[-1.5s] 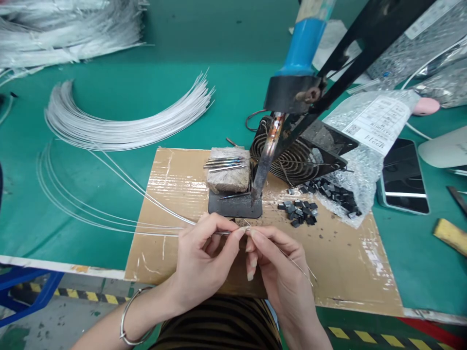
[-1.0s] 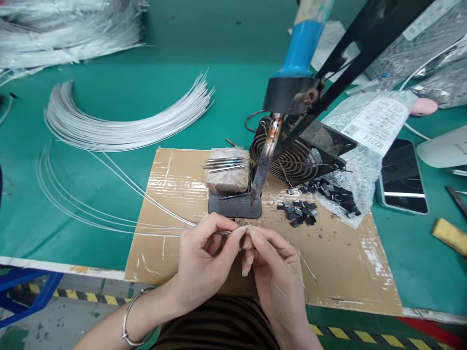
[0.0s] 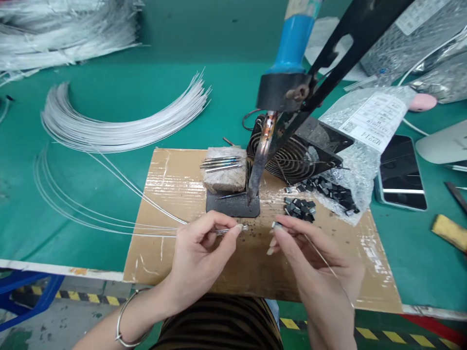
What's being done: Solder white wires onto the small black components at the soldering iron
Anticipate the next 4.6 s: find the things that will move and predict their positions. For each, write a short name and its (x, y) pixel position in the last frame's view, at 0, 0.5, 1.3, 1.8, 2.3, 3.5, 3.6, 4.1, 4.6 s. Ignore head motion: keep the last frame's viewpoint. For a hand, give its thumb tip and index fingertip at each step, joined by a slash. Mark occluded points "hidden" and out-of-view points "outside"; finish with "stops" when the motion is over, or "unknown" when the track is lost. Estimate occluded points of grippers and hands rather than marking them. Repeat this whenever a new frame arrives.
pair of white wires: (154, 204) (153, 204) (153, 205) (155, 203) (157, 197) (160, 191) stops
small black component: (277, 226) (249, 233) (246, 234) (247, 226) (246, 210) (250, 205) stops
thin solder wire: (327, 262) (298, 260) (296, 260) (298, 256) (285, 261) (296, 253) stops
left hand: (235, 229)/(237, 238) (241, 234)/(240, 242) (242, 234)/(241, 244) (240, 226)/(241, 235) (237, 212)/(239, 220) (242, 204)/(245, 210) stops
right hand: (275, 231)/(277, 219) (250, 239)/(250, 228) (248, 241)/(246, 230) (281, 232)/(259, 213) (263, 228)/(265, 245) (266, 224)/(273, 241) stops

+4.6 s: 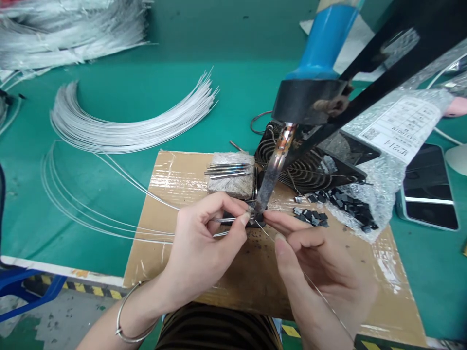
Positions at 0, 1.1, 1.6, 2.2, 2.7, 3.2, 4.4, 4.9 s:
left hand: (248, 217)/(252, 225) (247, 220)/(249, 229) (248, 220)/(249, 229) (248, 221)/(249, 229) (249, 221)/(251, 229) (249, 222)/(250, 230) stops
right hand: (273, 241)/(280, 262) (272, 239)/(279, 260) (270, 240)/(276, 260) (270, 240)/(276, 258) (271, 241)/(275, 260) (269, 238)/(271, 257) (266, 238)/(269, 254) unknown

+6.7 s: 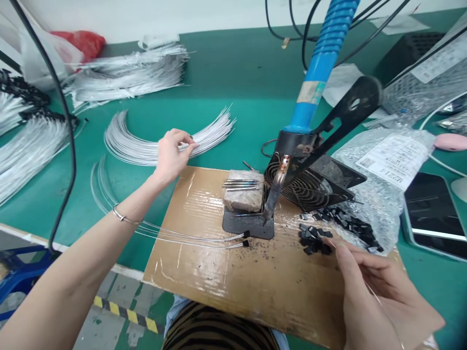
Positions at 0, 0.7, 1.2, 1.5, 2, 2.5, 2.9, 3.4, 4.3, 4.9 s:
thin solder wire: (374, 294) (373, 305) (381, 307) (376, 303) (301, 309) (297, 300) (294, 298) (299, 285) (296, 280) (295, 278)
pair of white wires: hidden hidden (173, 152) (159, 190) (159, 216) (162, 220) (168, 218) stops
left hand: (195, 146)/(193, 149) (196, 151)/(197, 156) (186, 148)/(187, 150) (188, 194)/(183, 202) (215, 250)/(211, 265) (221, 251)/(217, 264) (248, 261)/(247, 275) (252, 249)/(245, 259) (249, 250)/(246, 268) (247, 254)/(243, 271)
right hand: (335, 245)/(342, 257) (330, 245)/(338, 260) (341, 247)/(351, 260) (369, 271)/(341, 270) (255, 270)/(260, 290) (255, 264)/(259, 283) (257, 263)/(258, 282) (291, 255)/(263, 252) (261, 257)/(254, 256) (261, 255)/(252, 261)

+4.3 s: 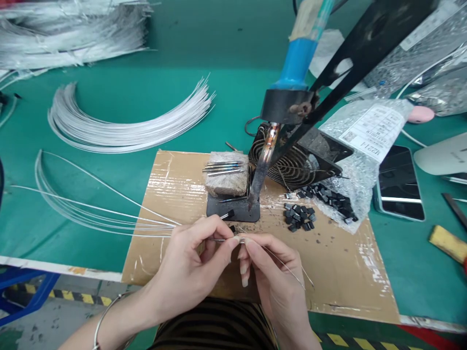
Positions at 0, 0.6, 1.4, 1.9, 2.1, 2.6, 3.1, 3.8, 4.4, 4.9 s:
left hand: (234, 239)/(232, 257) (232, 242)/(229, 260) (232, 239)/(232, 253) (234, 240)/(231, 253) (234, 236)/(230, 250) (233, 234)/(232, 241) (234, 238)/(231, 250) stops

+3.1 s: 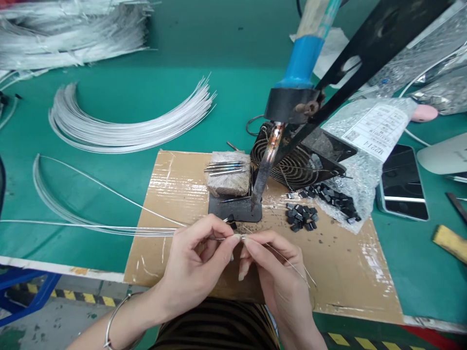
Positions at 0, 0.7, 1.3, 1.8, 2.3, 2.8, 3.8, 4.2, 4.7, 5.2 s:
thin solder wire: (285, 260) (287, 260) (291, 257) (290, 260) (288, 261) (282, 265) (337, 288) (302, 261) (296, 259) (296, 261)
pair of white wires: (137, 216) (138, 216) (137, 211) (138, 213) (137, 214) (138, 216) (137, 214) (144, 209) (148, 207) (148, 203)
small black component: hidden hidden hidden hidden hidden hidden (301, 227) (254, 236) (251, 236) (254, 229)
left hand: (236, 238)/(234, 250) (237, 239)/(234, 251) (234, 241)/(232, 254) (235, 241)/(233, 251) (235, 241)/(234, 251) (239, 238)/(239, 248) (234, 233)/(233, 242) (242, 237)/(243, 246) (245, 237)/(245, 246) (245, 227)/(245, 237)
right hand: (249, 242)/(245, 249) (250, 245)/(246, 250) (248, 242)/(245, 251) (251, 242)/(244, 249) (251, 242)/(245, 246) (253, 242)/(246, 244) (302, 229)/(300, 233) (259, 234)/(259, 235) (254, 234)/(254, 233) (286, 237)/(271, 220)

